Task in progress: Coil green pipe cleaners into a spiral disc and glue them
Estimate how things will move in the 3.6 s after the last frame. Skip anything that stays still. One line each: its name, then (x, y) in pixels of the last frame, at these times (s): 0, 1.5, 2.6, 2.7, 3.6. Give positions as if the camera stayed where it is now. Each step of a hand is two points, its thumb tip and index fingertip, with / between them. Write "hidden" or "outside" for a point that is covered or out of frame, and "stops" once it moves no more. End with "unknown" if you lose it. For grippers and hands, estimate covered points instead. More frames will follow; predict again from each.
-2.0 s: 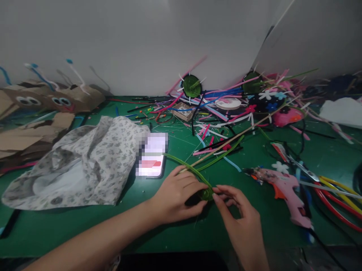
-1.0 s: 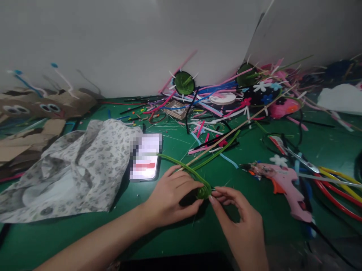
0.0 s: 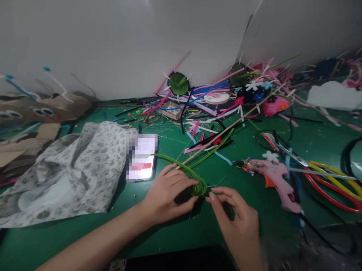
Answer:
left hand: (195, 196)/(198, 184) (196, 198)/(200, 186) (198, 202)/(196, 182) (198, 203)/(195, 180) (198, 211)/(193, 177)
right hand: (213, 196)/(212, 193) (210, 194)/(213, 185) (205, 204)/(200, 195) (204, 204)/(200, 203) (219, 201)/(220, 207)

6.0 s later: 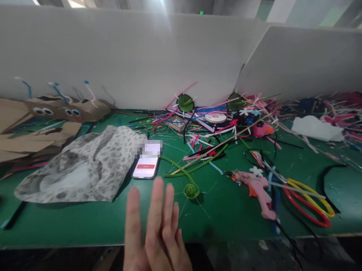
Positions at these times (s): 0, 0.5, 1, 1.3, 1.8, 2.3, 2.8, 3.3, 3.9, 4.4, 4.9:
green pipe cleaner spiral with loose tails: (191, 191) (191, 191) (191, 191) (191, 191) (186, 204) (183, 206) (182, 205) (185, 198) (184, 194) (184, 197) (184, 200)

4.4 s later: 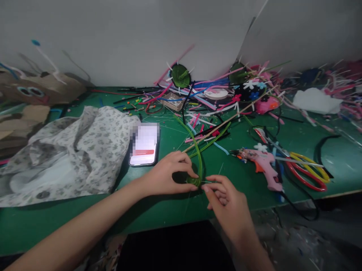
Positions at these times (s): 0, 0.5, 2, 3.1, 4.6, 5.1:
left hand: (197, 189)/(197, 180) (197, 189)/(195, 180) (194, 188)/(195, 167) (195, 191)/(187, 175) (195, 189)/(185, 170) (196, 187)/(186, 171)
right hand: (206, 185)/(207, 180) (202, 180)/(212, 182) (201, 181)/(197, 173) (204, 183)/(209, 175) (200, 184)/(199, 170) (197, 183)/(192, 169)

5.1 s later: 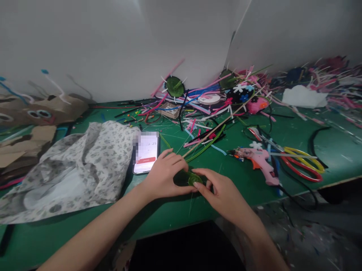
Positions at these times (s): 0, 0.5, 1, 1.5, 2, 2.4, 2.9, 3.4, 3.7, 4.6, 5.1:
green pipe cleaner spiral with loose tails: (195, 180) (200, 186) (201, 186) (202, 185) (202, 186) (202, 186) (202, 185) (199, 181) (193, 170) (194, 151) (202, 140)
pink hot glue gun: (259, 159) (259, 159) (259, 159) (259, 159) (259, 159) (259, 159) (259, 159) (261, 157) (256, 147) (252, 131) (252, 131)
left hand: (197, 188)/(187, 174) (199, 196)/(196, 177) (200, 196)/(198, 177) (200, 196)/(198, 173) (201, 194)/(200, 178) (204, 190)/(202, 181) (203, 190)/(200, 180) (199, 185)/(198, 176) (192, 174)/(191, 165) (181, 153)/(178, 138) (201, 141)/(199, 145)
right hand: (198, 184)/(193, 171) (210, 182)/(200, 180) (216, 180)/(206, 180) (212, 186)/(207, 181) (212, 185)/(209, 185) (212, 183)/(209, 184) (211, 183)/(208, 184) (277, 184)/(274, 179) (268, 174)/(256, 168) (199, 154)/(202, 155) (206, 144)/(207, 146)

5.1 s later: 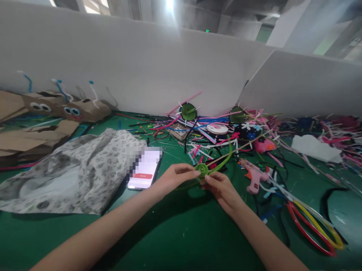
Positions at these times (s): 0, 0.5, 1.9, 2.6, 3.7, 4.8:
green pipe cleaner spiral with loose tails: (201, 171) (193, 178) (195, 184) (195, 188) (193, 195) (195, 195)
left hand: (199, 172)/(198, 175) (194, 175)/(192, 179) (197, 188)/(194, 187) (194, 193)/(194, 189) (189, 203)/(192, 198) (190, 182)/(192, 190)
right hand: (204, 176)/(205, 179) (198, 180)/(197, 180) (202, 182)/(201, 183) (202, 182)/(199, 181) (193, 206)/(190, 186) (194, 204)/(193, 187)

